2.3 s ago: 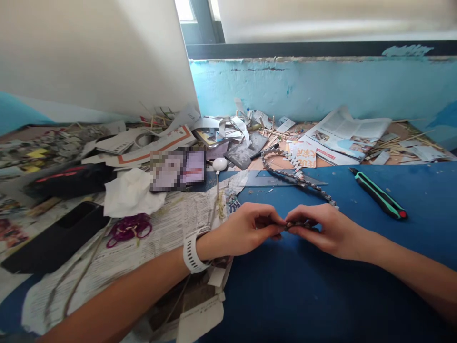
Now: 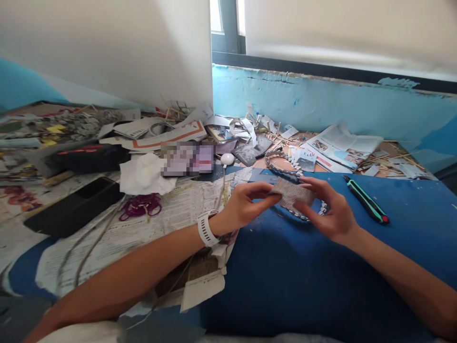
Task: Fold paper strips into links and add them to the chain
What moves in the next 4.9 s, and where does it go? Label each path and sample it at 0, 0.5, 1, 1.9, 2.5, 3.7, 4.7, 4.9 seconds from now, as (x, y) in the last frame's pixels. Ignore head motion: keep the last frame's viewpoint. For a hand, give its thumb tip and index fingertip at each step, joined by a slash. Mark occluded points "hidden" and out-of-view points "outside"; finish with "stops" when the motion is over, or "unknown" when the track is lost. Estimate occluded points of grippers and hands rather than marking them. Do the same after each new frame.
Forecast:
orange and white paper strip: (293, 193) (289, 197) (291, 193) (287, 201) (287, 195) (288, 197) (290, 205) (290, 216)
left hand: (281, 199)/(281, 196) (272, 188)/(276, 187) (281, 194)/(278, 184) (282, 197)/(281, 193) (283, 203)/(278, 195) (285, 204)/(281, 198) (291, 219)/(296, 217) (288, 219)/(300, 217)
right hand: (297, 206)/(298, 183) (303, 204)/(298, 197) (310, 196)/(299, 185) (297, 212)/(291, 205) (298, 204)/(297, 198) (296, 207)/(297, 200) (296, 207)/(297, 189) (296, 207)/(299, 191)

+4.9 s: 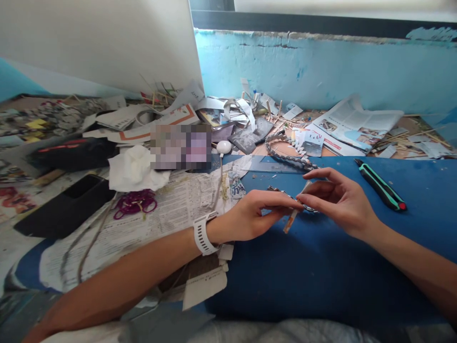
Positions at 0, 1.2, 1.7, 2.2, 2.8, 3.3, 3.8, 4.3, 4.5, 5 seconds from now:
orange and white paper strip: (294, 213) (293, 197) (293, 199) (293, 199) (292, 198) (294, 184) (294, 202) (289, 192) stops
left hand: (293, 214)/(306, 211) (293, 209)/(294, 195) (292, 206)/(290, 200) (292, 205)/(289, 204) (292, 208)/(292, 204) (291, 196)/(291, 189) (294, 204)/(299, 189) (292, 196)/(289, 189) (292, 199)/(290, 193) (294, 204)/(290, 194)
right hand: (302, 200)/(305, 180) (300, 204)/(305, 192) (301, 204)/(304, 195) (302, 202)/(306, 195) (303, 202)/(305, 195) (305, 197)/(316, 184) (302, 211)/(292, 209) (299, 208)/(290, 206) (297, 207)/(294, 205) (296, 205)/(299, 200)

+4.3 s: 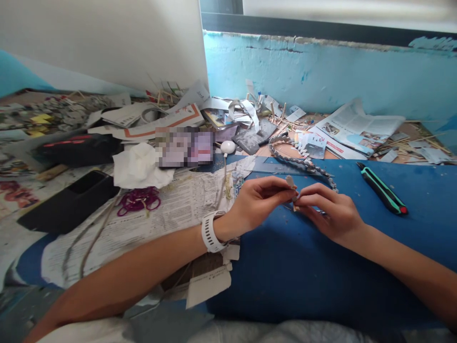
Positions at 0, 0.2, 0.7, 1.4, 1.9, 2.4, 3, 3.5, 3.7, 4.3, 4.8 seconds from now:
orange and white paper strip: (293, 193) (294, 197) (295, 195) (305, 199) (305, 195) (307, 194) (303, 195) (294, 198) (294, 209) (296, 199) (294, 199)
left hand: (297, 197)/(294, 190) (297, 200)/(295, 194) (299, 205)/(295, 195) (301, 208)/(292, 192) (302, 210)/(296, 197) (299, 203)/(299, 203) (296, 201)/(289, 193) (294, 201)/(289, 189) (293, 198)/(288, 188) (297, 203)/(291, 194) (297, 203)/(291, 195)
right hand: (303, 209)/(294, 207) (301, 208)/(298, 206) (300, 206)/(303, 201) (313, 201)/(311, 191) (317, 196)/(316, 188) (319, 194)/(319, 187) (317, 200)/(318, 191) (306, 214)/(297, 206) (306, 220)/(291, 217) (300, 209)/(299, 203) (299, 214)/(297, 205)

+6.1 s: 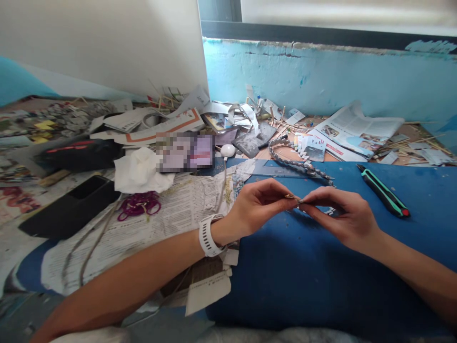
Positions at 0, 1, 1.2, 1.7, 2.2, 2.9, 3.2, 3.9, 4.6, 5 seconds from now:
left hand: (296, 207)/(291, 199) (294, 210)/(291, 213) (294, 208)/(294, 207) (295, 213)/(304, 202) (289, 212)/(300, 206) (269, 191)/(278, 174) (270, 197)/(278, 187) (285, 209)/(295, 202) (285, 212)/(293, 205) (284, 213)/(295, 206)
right hand: (305, 209)/(304, 204) (304, 214)/(302, 209) (302, 219)/(298, 211) (306, 210)/(305, 205) (303, 211)/(300, 208) (305, 204)/(302, 200) (304, 205)/(295, 199) (303, 211)/(296, 201) (302, 214)/(295, 206) (304, 215)/(296, 205)

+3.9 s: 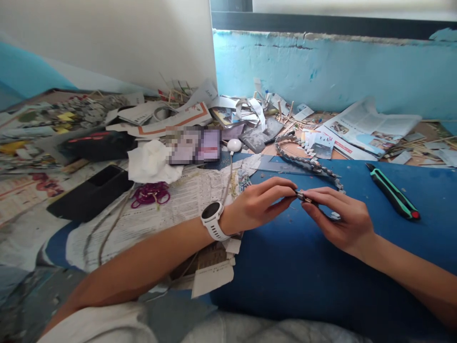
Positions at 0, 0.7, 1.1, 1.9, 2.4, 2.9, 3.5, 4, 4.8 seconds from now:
orange and white paper strip: (299, 194) (298, 196) (299, 196) (295, 202) (295, 202) (295, 203) (299, 199) (298, 201) (293, 205)
left hand: (290, 204)/(299, 198) (290, 207)/(298, 201) (288, 208)/(300, 201) (292, 204)/(295, 204) (291, 204)/(293, 203) (294, 205)/(292, 204) (291, 207)/(298, 201) (291, 207)/(296, 204) (293, 205)/(290, 206)
right hand: (307, 208)/(301, 196) (307, 210)/(300, 201) (308, 211)/(301, 201) (304, 212)/(296, 203) (303, 211)/(297, 201) (304, 212)/(297, 202) (308, 212)/(304, 201) (308, 215)/(301, 203) (302, 215)/(294, 204)

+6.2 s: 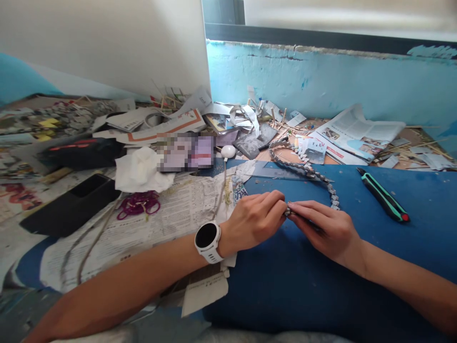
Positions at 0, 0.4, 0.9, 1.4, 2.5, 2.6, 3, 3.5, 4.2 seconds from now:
orange and white paper strip: (287, 211) (290, 205) (292, 208) (285, 200) (286, 188) (284, 186) (278, 197) (283, 189) (283, 192)
left hand: (288, 212)/(284, 212) (284, 206)/(288, 198) (294, 209)/(290, 206) (288, 199)/(285, 197) (288, 193)/(281, 189) (285, 191)/(279, 186) (285, 196)/(281, 194) (288, 196)/(286, 188) (286, 196)/(287, 190)
right hand: (297, 218)/(288, 208) (305, 213)/(297, 204) (308, 213)/(298, 205) (299, 213)/(292, 201) (299, 211)/(298, 185) (300, 207)/(298, 185) (309, 197)/(306, 184) (310, 202)/(303, 190) (304, 203)/(303, 197)

